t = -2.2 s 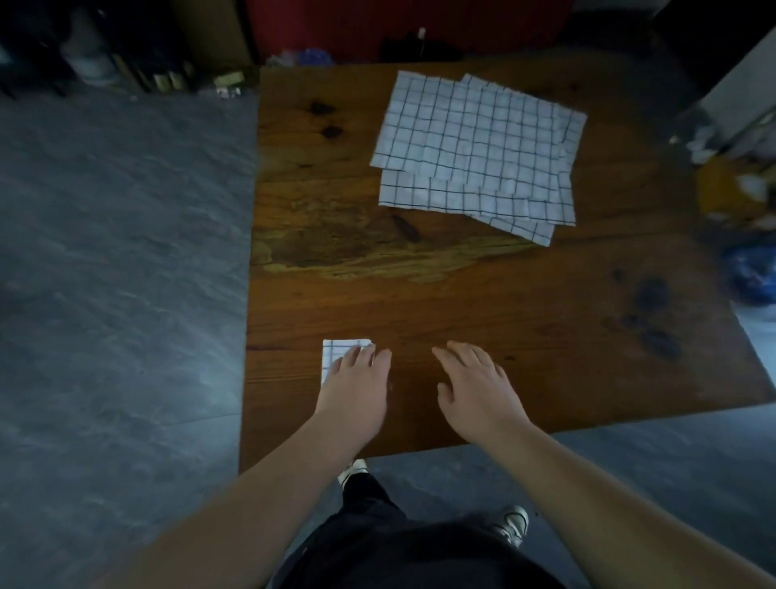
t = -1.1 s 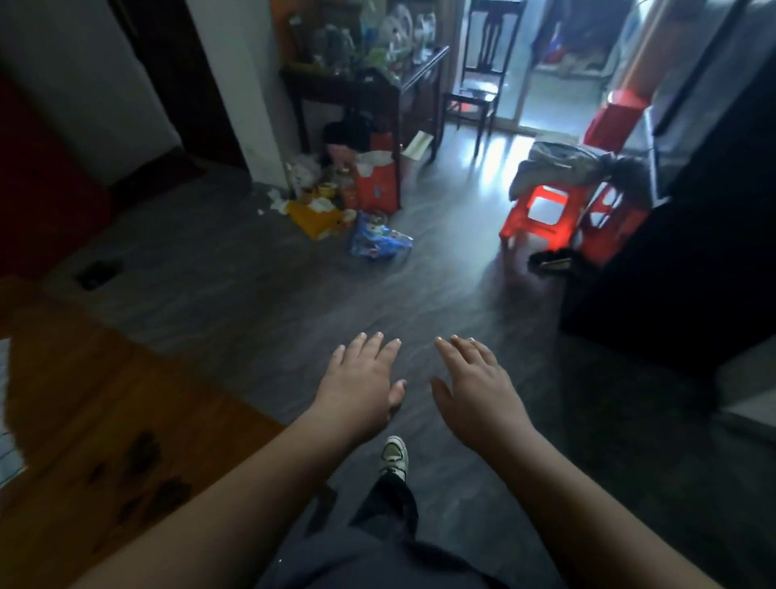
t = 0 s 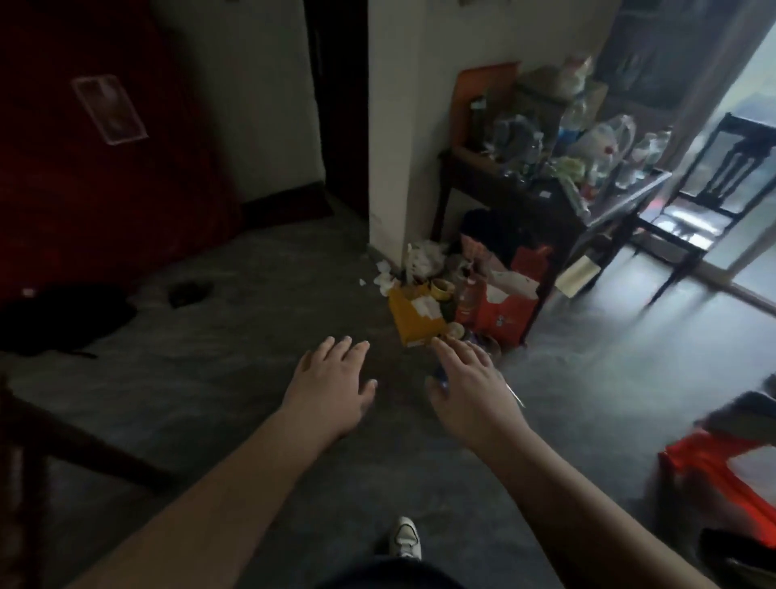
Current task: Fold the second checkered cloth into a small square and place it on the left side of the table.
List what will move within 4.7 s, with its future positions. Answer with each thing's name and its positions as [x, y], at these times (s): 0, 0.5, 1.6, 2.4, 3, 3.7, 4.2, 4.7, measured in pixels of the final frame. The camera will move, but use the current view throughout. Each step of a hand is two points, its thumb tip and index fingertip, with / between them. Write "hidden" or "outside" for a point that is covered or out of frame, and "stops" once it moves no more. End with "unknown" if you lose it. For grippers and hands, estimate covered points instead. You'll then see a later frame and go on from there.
left hand: [376, 372]/[363, 330] [241, 252]/[217, 234] [14, 174]/outside outside outside outside outside outside
right hand: [425, 374]/[436, 330] [277, 230]/[275, 205] [45, 158]/[37, 150] outside outside outside outside outside

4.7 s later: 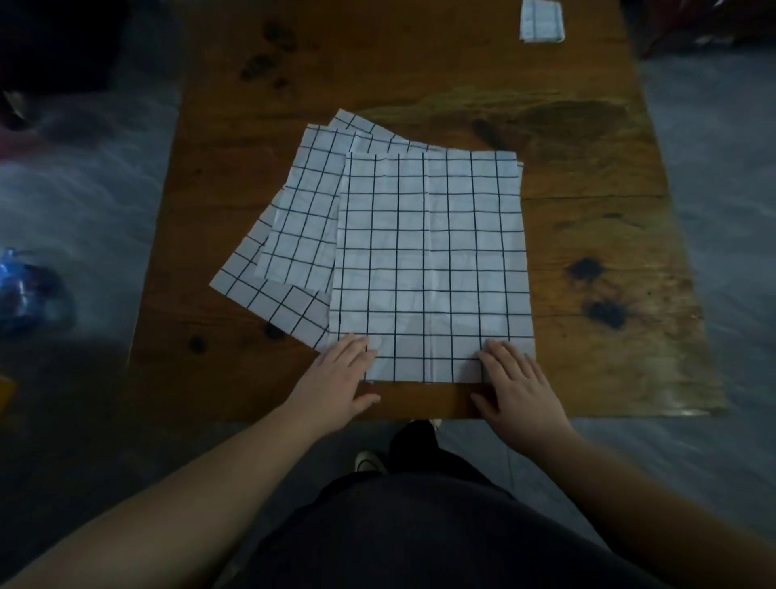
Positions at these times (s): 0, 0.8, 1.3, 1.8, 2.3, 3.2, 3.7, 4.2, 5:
white checkered cloth: [432, 259] [413, 329] [423, 295] [420, 287] [417, 280] stops
left hand: [381, 390]/[377, 340] [322, 428]/[336, 423] [332, 271]/[339, 272] [350, 235]/[346, 208] [374, 321]/[390, 292] [341, 346]/[346, 305] [389, 371]/[392, 326] [374, 366]/[371, 320] [348, 362]/[346, 322]
right hand: [474, 390]/[482, 348] [503, 439]/[494, 428] [518, 286]/[516, 284] [486, 234]/[485, 236] [464, 313]/[456, 291] [491, 362]/[497, 323] [435, 371]/[437, 331] [448, 367]/[456, 326] [506, 345]/[517, 331]

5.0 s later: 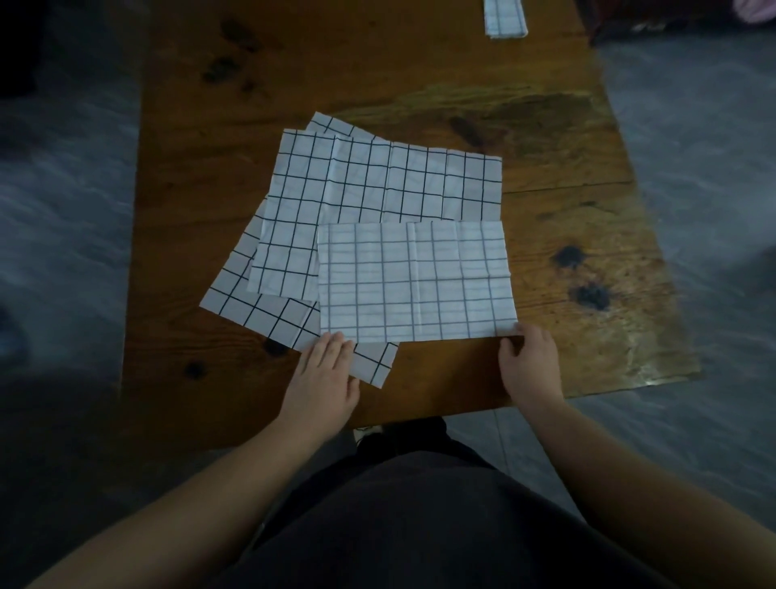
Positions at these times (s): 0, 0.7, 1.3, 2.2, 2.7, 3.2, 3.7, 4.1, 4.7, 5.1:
white checkered cloth: [416, 281] [419, 280] [417, 302] [382, 300] [360, 303] [367, 310] [367, 310] [368, 310] [370, 306] [372, 302]
left hand: [358, 373]/[350, 332] [410, 358]/[423, 324] [405, 335]/[417, 296] [378, 352]/[387, 300] [313, 365]/[307, 317] [342, 396]/[351, 350] [352, 407]/[357, 359] [359, 410]/[355, 363] [387, 366]/[400, 324] [404, 334]/[425, 304]
right hand: [507, 339]/[515, 325] [509, 327]/[516, 329] [509, 326]/[516, 317] [434, 324]/[432, 285] [346, 354]/[354, 322] [411, 394]/[399, 360] [404, 407]/[391, 361] [401, 404]/[397, 358] [423, 375]/[419, 336] [425, 355]/[418, 317]

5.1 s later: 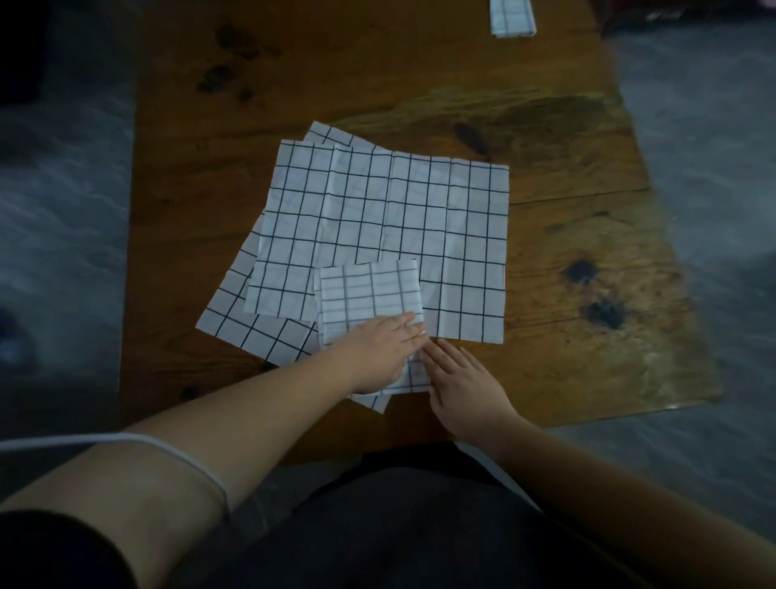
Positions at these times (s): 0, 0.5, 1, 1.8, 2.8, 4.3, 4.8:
white checkered cloth: [371, 323] [374, 330] [374, 329] [372, 329] [369, 336] [384, 359] [387, 354]
left hand: [405, 357]/[428, 325] [401, 311]/[428, 295] [397, 317]/[427, 295] [352, 355]/[365, 321] [327, 421]/[342, 391] [344, 396]/[350, 357] [386, 426]/[380, 376]
right hand: [427, 380]/[420, 339] [431, 385]/[422, 340] [430, 387]/[422, 341] [427, 382]/[415, 343] [411, 380]/[415, 379] [437, 392]/[423, 367] [401, 428]/[395, 378]

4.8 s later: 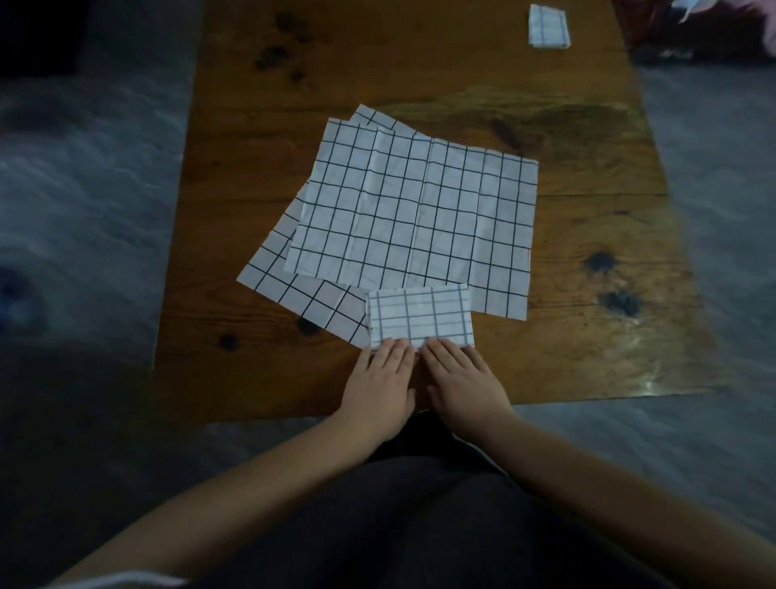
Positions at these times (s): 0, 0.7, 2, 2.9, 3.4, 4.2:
white checkered cloth: [421, 317] [419, 319] [419, 319] [420, 319] [420, 316] [391, 317]
left hand: [415, 383]/[411, 338] [395, 387]/[380, 341] [404, 357]/[416, 321] [399, 359]/[415, 322] [400, 350]/[418, 316] [366, 343]/[382, 319]
right hand: [432, 382]/[424, 342] [457, 376]/[465, 334] [475, 322]/[480, 309] [465, 315]/[469, 316] [462, 313]/[464, 310] [427, 317]/[409, 316]

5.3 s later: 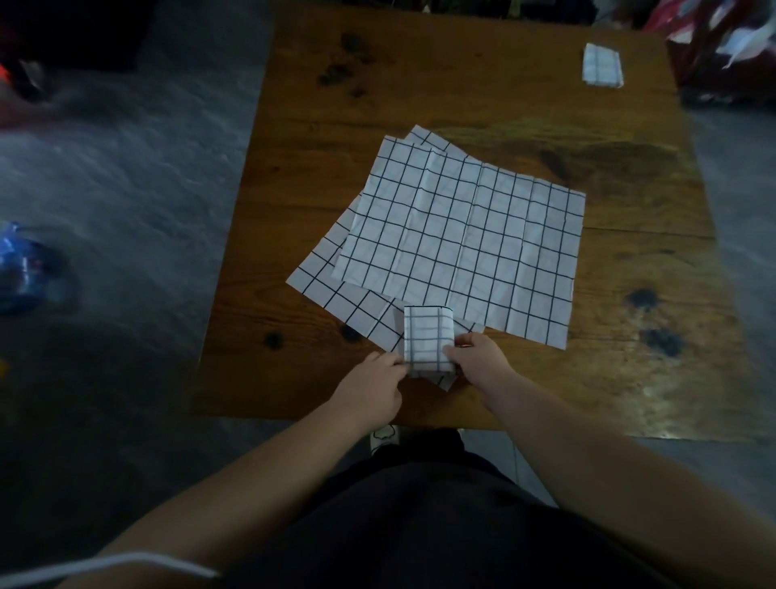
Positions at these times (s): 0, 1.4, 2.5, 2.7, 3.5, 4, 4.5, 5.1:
white checkered cloth: [429, 340] [531, 251] [756, 301] outside outside outside [730, 331] [543, 351]
left hand: [395, 383]/[414, 362] [490, 292]/[493, 289] outside outside [771, 257]/[756, 269] [736, 277]/[734, 296] [760, 264]/[741, 282] [512, 301]/[521, 306]
right hand: [444, 345]/[453, 340] [572, 285]/[560, 287] outside outside outside outside [733, 245]/[729, 257] [573, 270]/[558, 285]

